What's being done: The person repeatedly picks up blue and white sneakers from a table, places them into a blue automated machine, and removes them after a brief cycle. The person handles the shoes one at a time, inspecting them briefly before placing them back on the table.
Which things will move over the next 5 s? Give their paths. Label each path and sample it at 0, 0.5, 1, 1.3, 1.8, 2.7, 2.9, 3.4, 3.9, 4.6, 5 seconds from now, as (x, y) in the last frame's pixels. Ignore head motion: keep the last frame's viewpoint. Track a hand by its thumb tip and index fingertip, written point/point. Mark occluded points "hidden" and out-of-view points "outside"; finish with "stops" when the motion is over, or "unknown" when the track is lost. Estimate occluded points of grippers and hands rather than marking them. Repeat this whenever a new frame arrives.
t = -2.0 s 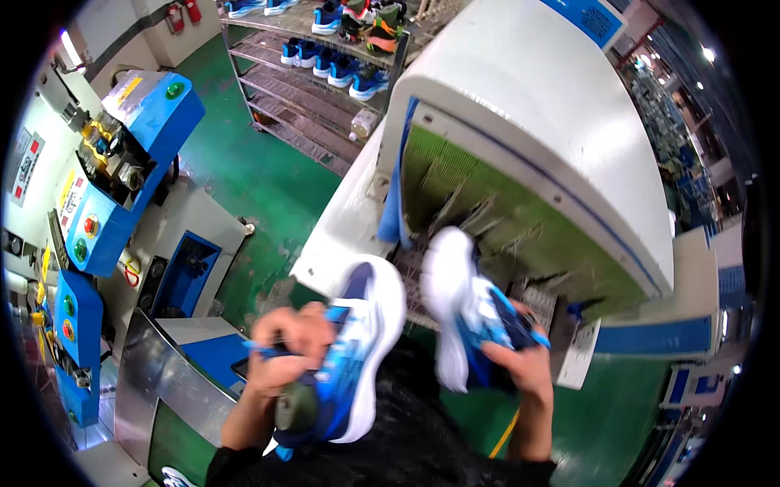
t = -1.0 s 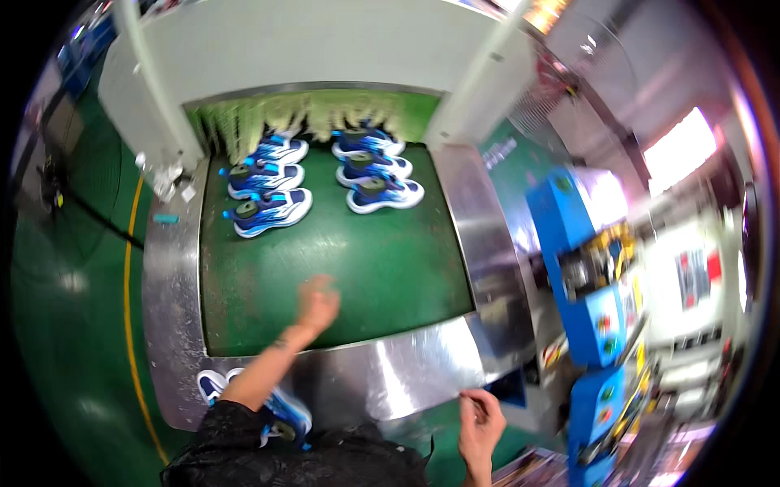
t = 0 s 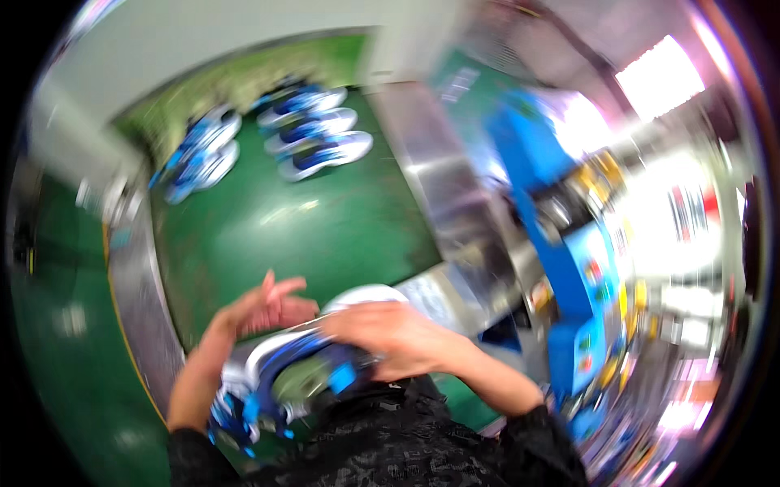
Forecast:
blue and white sneaker: (323, 353) (630, 400) (583, 423) (582, 430) (624, 354) (640, 362) stops
blue and white sneaker: hidden (638, 370) (618, 345) (618, 347) (601, 367) (541, 363) (535, 363) (453, 315) (437, 314) stops
blue and white sneaker: (325, 155) (325, 155) (325, 155) (325, 155) (325, 155) (325, 155) (325, 155) (325, 155) (325, 155) (434, 252) (563, 307)
left hand: (275, 276)/(309, 292) (542, 378)/(530, 339) (602, 349)/(605, 322) (615, 343)/(614, 327) (575, 387)/(561, 359) (518, 353)/(510, 348) (513, 350)/(503, 344) (444, 322)/(414, 300) (297, 265)/(283, 249) (290, 223)/(282, 223) (557, 337)/(549, 280)
right hand: (350, 374)/(324, 329) (543, 400)/(549, 368) (567, 448)/(565, 442) (559, 454)/(559, 449) (619, 345)/(615, 346) (588, 319)/(600, 307) (579, 317)/(587, 309) (507, 379)/(505, 376) (433, 258)/(437, 198) (430, 285)/(444, 255) (562, 408)/(576, 349)

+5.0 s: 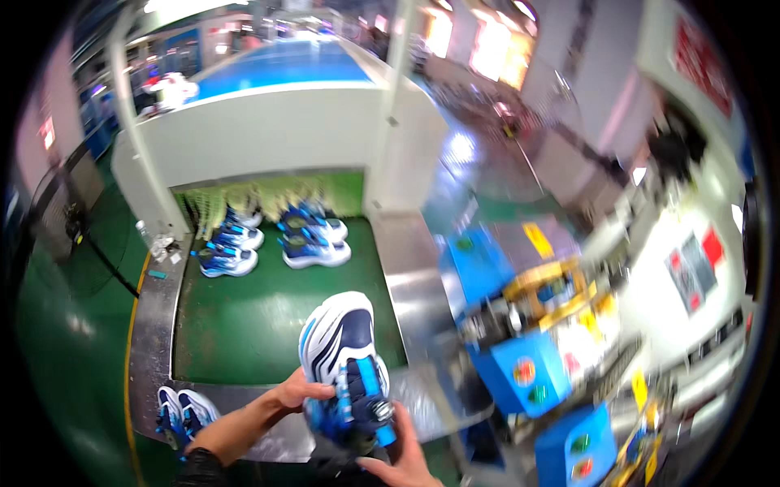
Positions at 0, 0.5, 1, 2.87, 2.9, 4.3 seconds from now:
blue and white sneaker: (345, 371) (521, 362) (531, 298) (560, 264) (560, 264) hidden
blue and white sneaker: (520, 252) (520, 252) (526, 251) (417, 458) (404, 458) hidden
left hand: (334, 393)/(358, 354) (494, 285)/(478, 258) (517, 239)/(516, 242) (434, 434)/(437, 399) (421, 425)/(428, 400) unknown
right hand: (359, 453)/(389, 408) (503, 416)/(507, 396) (524, 356)/(533, 354) (432, 454)/(397, 452) (420, 453)/(386, 454) unknown

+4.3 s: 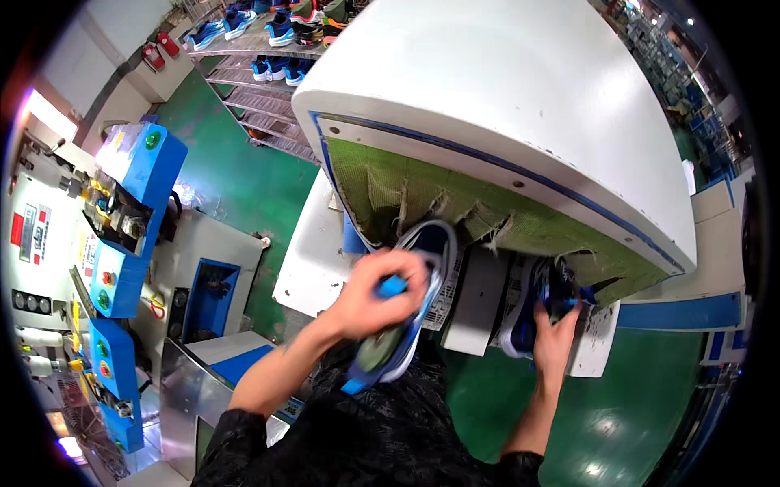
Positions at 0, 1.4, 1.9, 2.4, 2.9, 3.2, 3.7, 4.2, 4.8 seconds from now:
blue and white sneaker: (123, 199) (123, 199) (123, 199) (123, 199) (123, 199) (134, 202) (120, 272) (220, 380) (196, 341)
blue and white sneaker: hidden outside outside (183, 452) (146, 184) (183, 171) (134, 180) (134, 199) (121, 193)
left hand: (413, 302)/(418, 290) outside outside (181, 456)/(177, 443) (119, 207)/(118, 228) (136, 195)/(125, 208) (113, 287)/(122, 291) (213, 382)/(227, 378) (187, 355)/(192, 356)
right hand: (544, 306)/(573, 289) outside outside (180, 445)/(165, 432) (149, 166)/(155, 161) (187, 161)/(197, 155) (128, 162)/(131, 172) (131, 202)/(129, 185) (126, 308)/(113, 302)

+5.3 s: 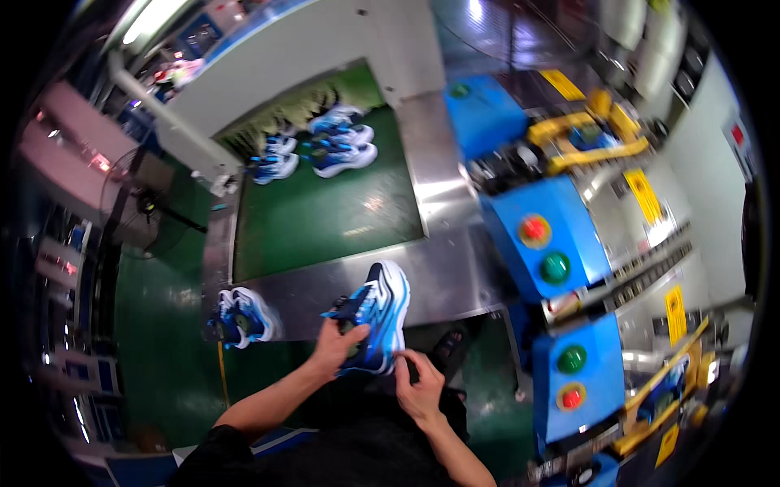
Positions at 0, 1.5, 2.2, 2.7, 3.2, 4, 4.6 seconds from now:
blue and white sneaker: (372, 319) (372, 259) stops
blue and white sneaker: (590, 136) (590, 136) (590, 136) (563, 124) (358, 174) (395, 201) (339, 335)
blue and white sneaker: (344, 157) (269, 227) (503, 231) (539, 177) (570, 148) (563, 121) (563, 121)
left hand: (369, 329)/(362, 309) (280, 219)/(308, 237) (532, 158)/(518, 129) (537, 108)/(542, 111) (338, 192)/(335, 178) (351, 220)/(362, 206) (320, 292)/(341, 265)
right hand: (402, 360)/(400, 352) (284, 248)/(256, 209) (492, 299)/(532, 279) (547, 218)/(565, 226) (570, 137)/(591, 144) (492, 283)/(537, 253) (371, 327)/(338, 330)

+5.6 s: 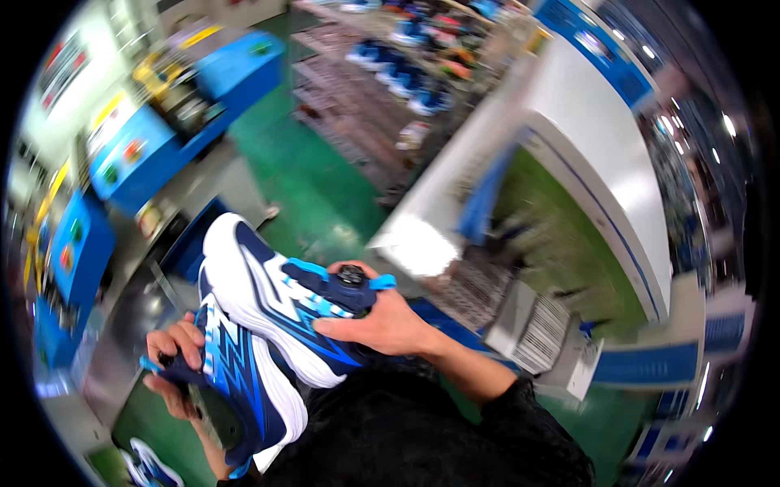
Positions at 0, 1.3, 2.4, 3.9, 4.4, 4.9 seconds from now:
blue and white sneaker: hidden hidden hidden (164, 119) (109, 216) (188, 342)
blue and white sneaker: outside outside outside (270, 164) (179, 114) (164, 132)
right hand: (323, 337)/(331, 288) (188, 452)/(183, 455) outside/(223, 479) (304, 168)/(307, 164) (176, 104)/(181, 108) (166, 135)/(172, 115)

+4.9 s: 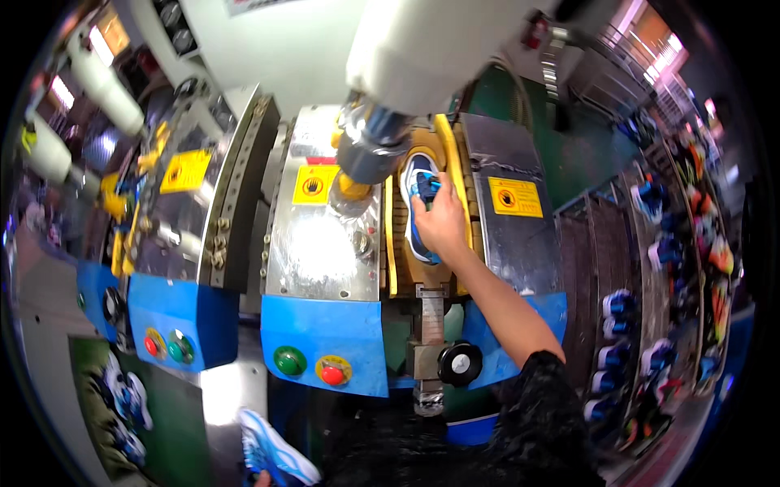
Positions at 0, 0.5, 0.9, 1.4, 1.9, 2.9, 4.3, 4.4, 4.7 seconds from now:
blue and white sneaker: (274, 453) (288, 430) outside (207, 436) (196, 433) stops
blue and white sneaker: (129, 208) (129, 208) (129, 208) (129, 208) (129, 208) (129, 208) (123, 380) (124, 376) (88, 351)
blue and white sneaker: (422, 205) (442, 249) (442, 249) (442, 249) (442, 249) (442, 249) hidden hidden hidden
blue and white sneaker: (138, 399) (138, 399) (138, 399) (138, 399) (129, 393) (127, 451) (149, 184) (151, 181) (104, 192)
left hand: (269, 479)/(267, 466) (270, 436)/(273, 428) outside/(247, 471) (226, 438)/(214, 424) (187, 476)/(180, 477) (129, 458)/(120, 422) (126, 409)/(126, 403) (125, 406)/(128, 401) (93, 394)/(97, 375)
right hand: (419, 199)/(445, 174) (251, 359)/(243, 328) (257, 469)/(242, 462) (217, 451)/(211, 441) (138, 388)/(124, 379) (156, 479)/(140, 436) (148, 165)/(161, 144) (150, 163)/(162, 144) (114, 244)/(113, 202)

